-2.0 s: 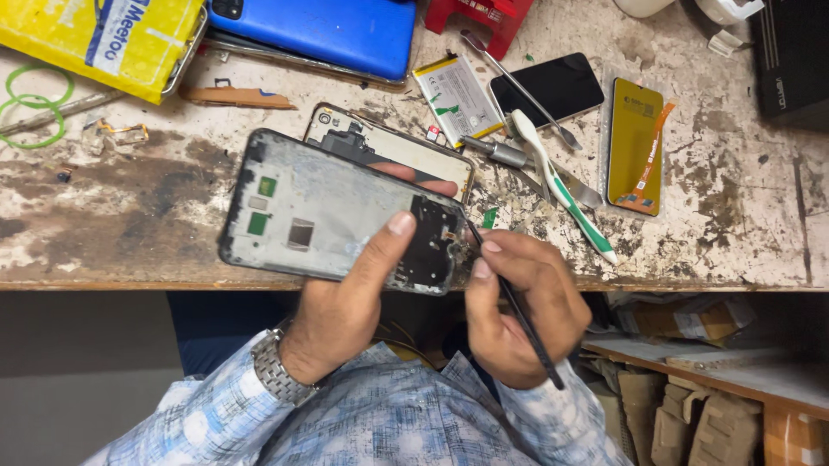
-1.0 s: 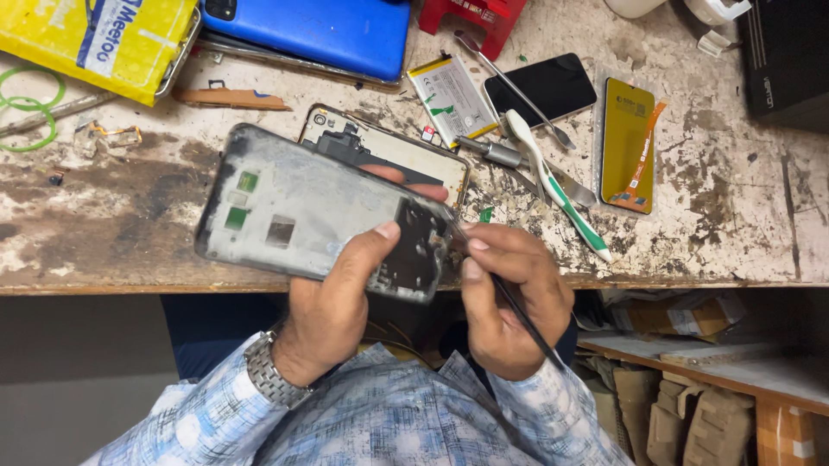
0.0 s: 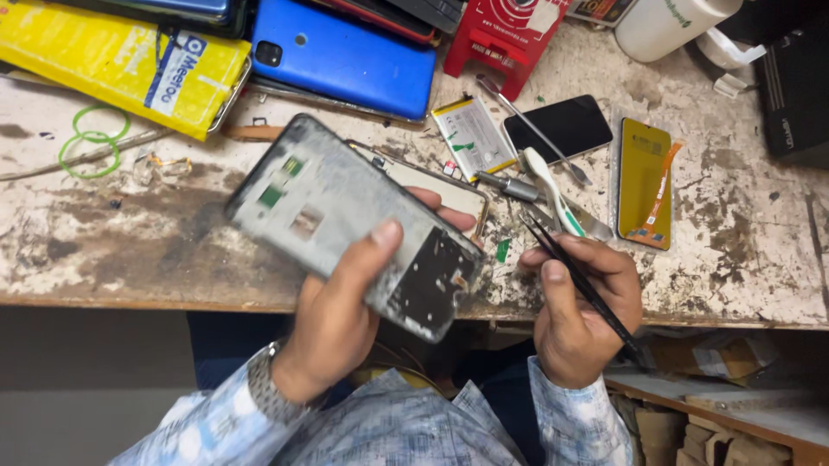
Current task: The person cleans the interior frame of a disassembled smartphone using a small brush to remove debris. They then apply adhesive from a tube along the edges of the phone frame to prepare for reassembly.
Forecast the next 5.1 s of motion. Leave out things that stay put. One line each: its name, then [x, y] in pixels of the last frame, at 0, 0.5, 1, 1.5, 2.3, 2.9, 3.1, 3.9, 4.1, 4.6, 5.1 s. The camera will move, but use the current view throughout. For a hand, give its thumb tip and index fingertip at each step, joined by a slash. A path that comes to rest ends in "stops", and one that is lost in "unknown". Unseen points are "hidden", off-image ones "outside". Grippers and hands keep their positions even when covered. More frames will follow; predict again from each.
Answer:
grey smartphone inner frame: [355, 227] [356, 220] [374, 233] [375, 228] [402, 239] [387, 243] [388, 244] [383, 242] [385, 245] [376, 241] [387, 242]
black tweezers: [582, 283] [561, 300] [537, 300] [519, 247] [524, 238] [529, 294] [507, 306] [489, 317] [473, 309] [473, 318] [468, 328]
left hand: [387, 219]/[435, 193] [346, 190]/[419, 193] [365, 206]/[431, 204] [393, 215]/[444, 216] [430, 256]/[442, 243] [416, 249]/[436, 202] [417, 251]/[437, 203] [415, 253]/[432, 210] [416, 257]/[439, 217] [413, 249]/[432, 210] [418, 255]/[438, 217]
right hand: [555, 262]/[573, 245] [531, 275]/[547, 261] [497, 263]/[492, 251] [460, 236]/[486, 231] [454, 218]/[488, 224] [509, 277]/[537, 239] [475, 283]/[491, 264] [463, 285]/[468, 275] [448, 278]/[455, 267] [450, 285]/[455, 274] [446, 288]/[452, 277]

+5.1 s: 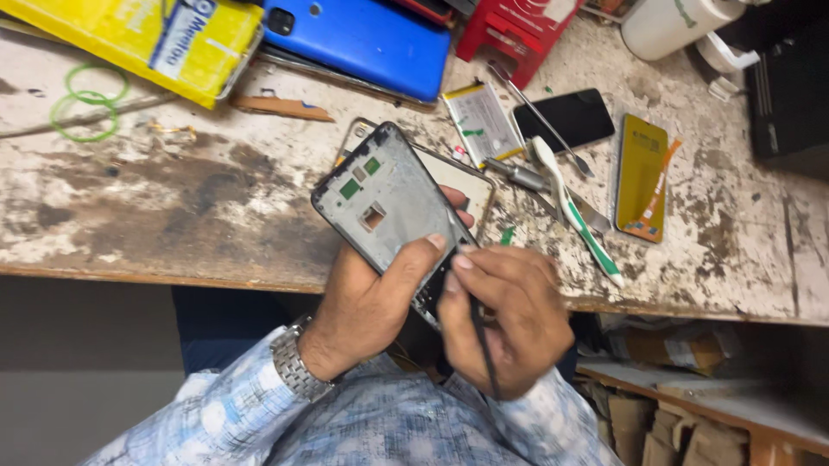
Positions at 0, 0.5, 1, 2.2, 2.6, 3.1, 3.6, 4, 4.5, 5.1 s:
grey smartphone inner frame: [395, 227] [385, 221] [388, 223] [409, 240] [411, 240] [406, 242] [412, 249] [441, 465] [326, 186] [384, 207]
black tweezers: [475, 315] [464, 303] [478, 309] [492, 235] [487, 237] [563, 253] [585, 273] [579, 213] [563, 212] hidden
left hand: [427, 240]/[448, 203] [426, 238]/[445, 197] [424, 237]/[441, 193] [440, 260]/[455, 187] [440, 260]/[456, 193] [432, 258]/[447, 183] [435, 261]/[453, 194] outside/[515, 227] [389, 220]/[340, 94] [422, 224]/[407, 138]
right hand: [453, 274]/[463, 264] [443, 268]/[454, 261] [457, 272]/[467, 262] [459, 218]/[463, 206] [459, 233]/[471, 218] [524, 241]/[536, 220] [570, 255]/[588, 231] [563, 247]/[596, 224] [531, 238]/[558, 263] [486, 268]/[489, 207]

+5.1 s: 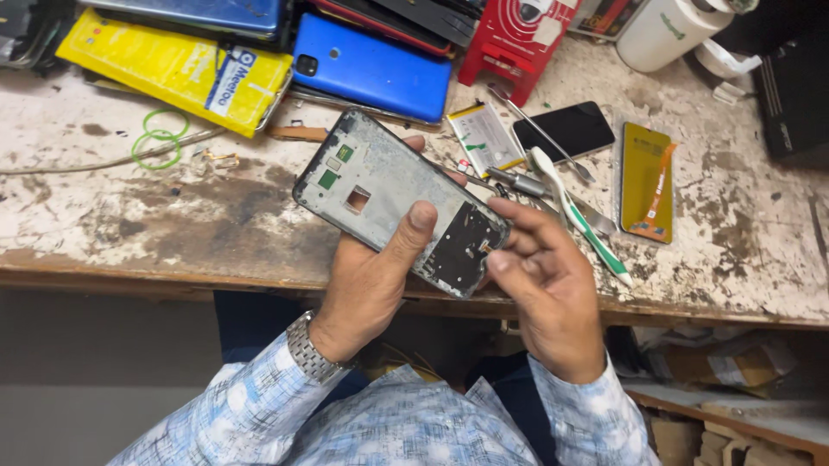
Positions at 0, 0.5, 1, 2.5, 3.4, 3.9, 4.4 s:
grey smartphone inner frame: [400, 203] [469, 207] [470, 206] [479, 215] [480, 191] [459, 187] [473, 188]
left hand: [425, 207]/[416, 147] [397, 202]/[394, 151] [398, 204]/[396, 150] [359, 189]/[441, 206] [408, 180]/[467, 193] [395, 173]/[461, 184] [400, 180]/[465, 188]
right hand: [494, 255]/[495, 202] [553, 236]/[560, 189] [561, 234]/[564, 187] [569, 218]/[584, 176] [411, 355]/[431, 220] [474, 302]/[503, 192] [529, 234]/[594, 168]

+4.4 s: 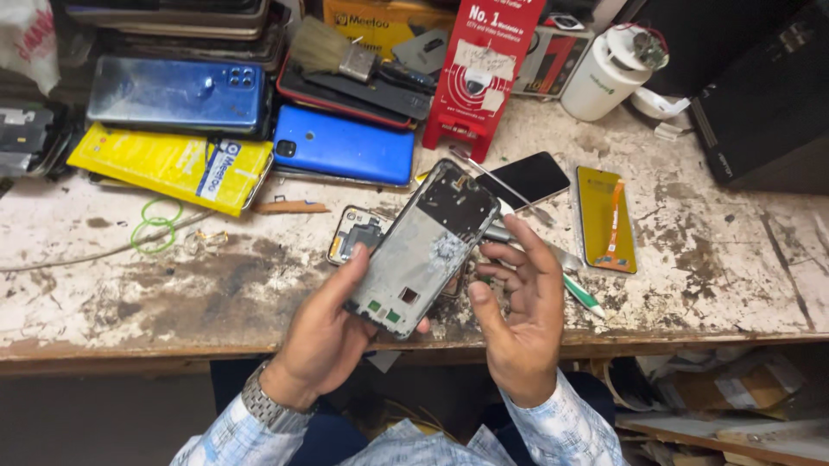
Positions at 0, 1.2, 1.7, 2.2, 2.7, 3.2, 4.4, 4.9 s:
grey smartphone inner frame: [421, 249] [428, 256] [425, 257] [411, 275] [420, 283] [408, 275] [403, 268] [398, 262]
green and white toothbrush: [566, 282] [566, 282] [566, 282] [530, 252] [507, 235] hidden [443, 282] [445, 338]
left hand: [355, 250]/[416, 249] [358, 255]/[417, 252] [357, 257]/[418, 253] [360, 260]/[419, 235] [380, 271]/[433, 249] [364, 273]/[412, 242] [344, 258]/[404, 238] [338, 249]/[407, 234]
right hand: [474, 283]/[518, 220] [460, 279]/[524, 203] [455, 282]/[517, 207] [523, 261]/[532, 243] [520, 255]/[497, 221] [534, 252]/[514, 212] [464, 297]/[423, 255] [482, 325]/[443, 313]

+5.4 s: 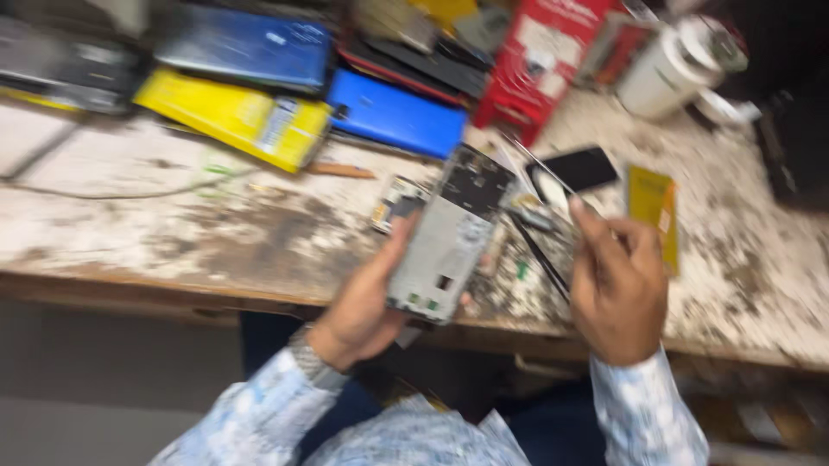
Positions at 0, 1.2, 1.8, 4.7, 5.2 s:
grey smartphone inner frame: [451, 234] [227, 181] [168, 174] outside outside
green and white toothbrush: [565, 207] [531, 220] stops
left hand: [394, 230]/[457, 222] [255, 197]/[279, 144] [189, 184]/[220, 130] outside unknown
right hand: [585, 246]/[577, 207] [520, 252]/[535, 227] [526, 255]/[541, 224] unknown

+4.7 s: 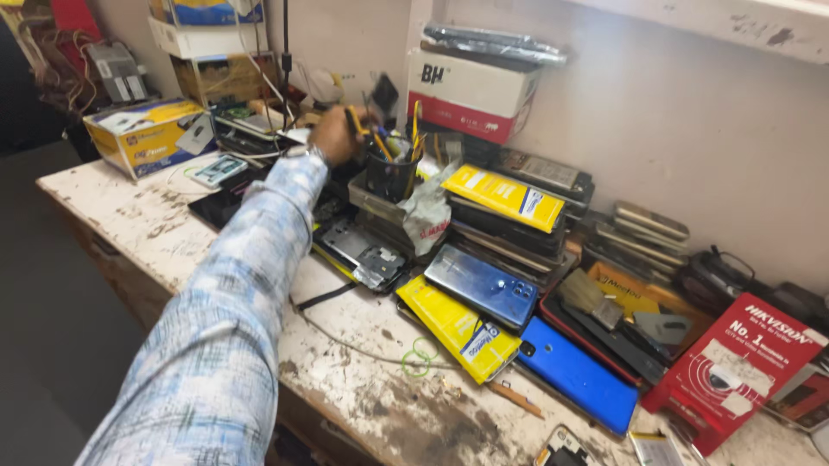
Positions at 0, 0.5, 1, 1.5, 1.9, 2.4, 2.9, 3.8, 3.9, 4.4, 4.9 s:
grey smartphone inner frame: [378, 101] [430, 155] [507, 235] [634, 367] outside outside outside [549, 382] [561, 384] outside outside
yellow and white adhesive tube: hidden hidden [453, 134] [730, 460] outside outside outside outside outside outside outside
small blue tube cap: hidden hidden hidden [616, 385] outside outside outside [510, 420] stops

